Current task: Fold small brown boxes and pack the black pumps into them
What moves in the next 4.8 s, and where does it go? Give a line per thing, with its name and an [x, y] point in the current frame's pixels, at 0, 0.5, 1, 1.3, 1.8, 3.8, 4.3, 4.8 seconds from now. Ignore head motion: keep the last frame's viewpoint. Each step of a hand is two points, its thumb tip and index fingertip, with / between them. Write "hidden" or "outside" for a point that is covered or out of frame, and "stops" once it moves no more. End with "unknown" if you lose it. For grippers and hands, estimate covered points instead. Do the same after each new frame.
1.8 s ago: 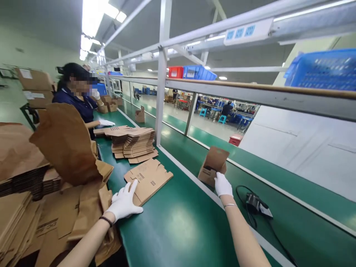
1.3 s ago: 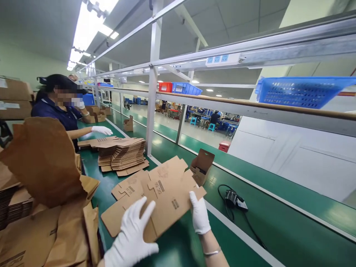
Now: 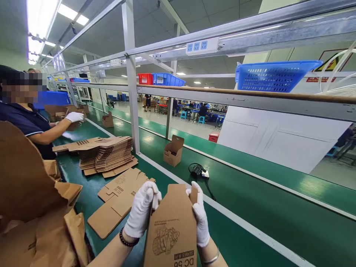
small brown cardboard box: [172, 228] [176, 212] [176, 216] [172, 216] [174, 211] [162, 190] [164, 192] [167, 189]
black pump with cable: hidden hidden hidden hidden [303, 222] [303, 222] [303, 222] [262, 201]
left hand: [150, 187]/[155, 192] [159, 198]/[171, 186] [164, 213]/[165, 212] [158, 214]/[164, 200] [157, 207]/[164, 216] [156, 193]/[145, 170] [158, 185]/[157, 177] [171, 217]/[170, 196]
right hand: [195, 201]/[188, 184] [190, 212]/[186, 193] [191, 217]/[184, 217] [187, 217]/[182, 202] [186, 216]/[180, 220] [194, 198]/[197, 200] [206, 173]/[214, 173] [254, 197]/[256, 203]

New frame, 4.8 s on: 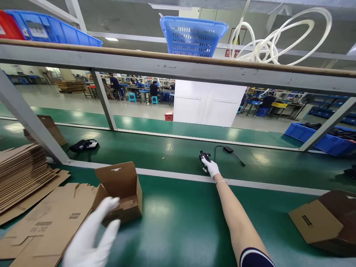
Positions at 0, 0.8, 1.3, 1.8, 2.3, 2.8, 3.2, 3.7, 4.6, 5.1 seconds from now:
small brown cardboard box: [120, 194] [120, 194] [120, 194] [120, 194] [120, 194] [129, 199] [132, 197] [131, 194] [132, 191] [132, 191]
black pump with cable: [205, 160] [101, 218] outside [106, 252] [86, 258] outside [89, 226] [102, 222] [122, 215] [115, 211]
left hand: [124, 222]/[120, 200] [109, 197]/[136, 186] outside [139, 245]/[129, 209] [128, 252]/[102, 202] [120, 223]/[110, 185] [126, 222]/[114, 187] [126, 221]/[110, 188] [132, 216]/[135, 208] [132, 216]/[134, 209]
right hand: [202, 158]/[204, 162] [190, 200]/[187, 197] [137, 232]/[146, 217] [136, 257]/[133, 217] [136, 232]/[127, 208] [114, 200]/[108, 190] [122, 211]/[117, 207] unknown

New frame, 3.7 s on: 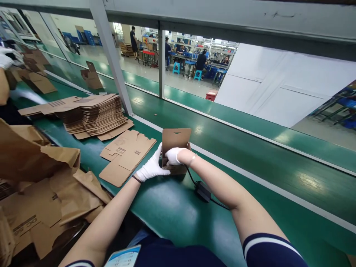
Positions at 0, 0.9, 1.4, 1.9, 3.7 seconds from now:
small brown cardboard box: [176, 154] [177, 151] [177, 152] [181, 153] [183, 154]
left hand: [172, 170]/[163, 142] [176, 169]/[178, 165] [176, 169]/[177, 165] [172, 167]/[172, 165] [172, 172]/[178, 163]

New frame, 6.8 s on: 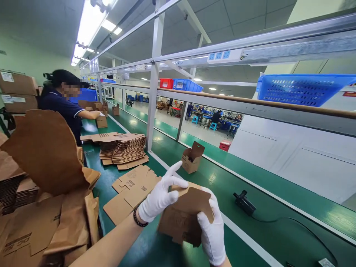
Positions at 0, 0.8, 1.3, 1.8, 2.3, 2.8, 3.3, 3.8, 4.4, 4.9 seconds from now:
small brown cardboard box: [186, 214] [187, 206] [172, 183] [172, 189] [187, 211] [199, 205] [187, 201] [178, 201] [186, 201] [187, 201]
left hand: [181, 198]/[185, 189] [177, 202]/[178, 211] [153, 177]/[156, 170] unknown
right hand: [198, 212]/[199, 198] [201, 216]/[195, 218] [212, 190]/[208, 184] [202, 200]/[200, 194] [200, 215]/[197, 206] [220, 198]/[221, 198] [267, 203]/[281, 204] [189, 212]/[187, 201] [188, 217]/[187, 224] [201, 207]/[197, 205]

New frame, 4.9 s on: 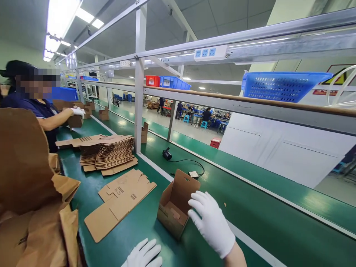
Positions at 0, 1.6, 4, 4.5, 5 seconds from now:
small brown cardboard box: [177, 204] [174, 204] [172, 198] stops
black pump with cable: hidden hidden [198, 216] [177, 243] [179, 262]
left hand: outside/[161, 258] outside [186, 206]/[196, 203] [172, 253]/[190, 232] outside/[187, 243]
right hand: [192, 208]/[189, 206] [183, 216]/[179, 212] unknown

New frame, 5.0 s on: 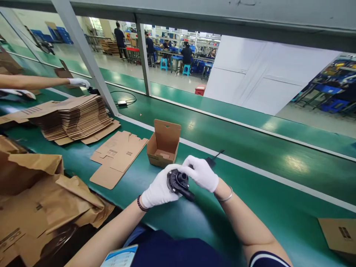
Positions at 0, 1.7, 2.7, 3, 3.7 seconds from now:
small brown cardboard box: [164, 145] [175, 149] [177, 148] [176, 149] [175, 152]
black pump with cable: [179, 182] [173, 159] [183, 159] [177, 164] [171, 158]
left hand: [179, 191]/[182, 171] [170, 166]/[159, 137] [177, 168]/[179, 165] unknown
right hand: [177, 169]/[179, 170] [170, 163]/[170, 159] [209, 151]/[208, 144] [181, 174]/[174, 172] [173, 158]/[175, 156]

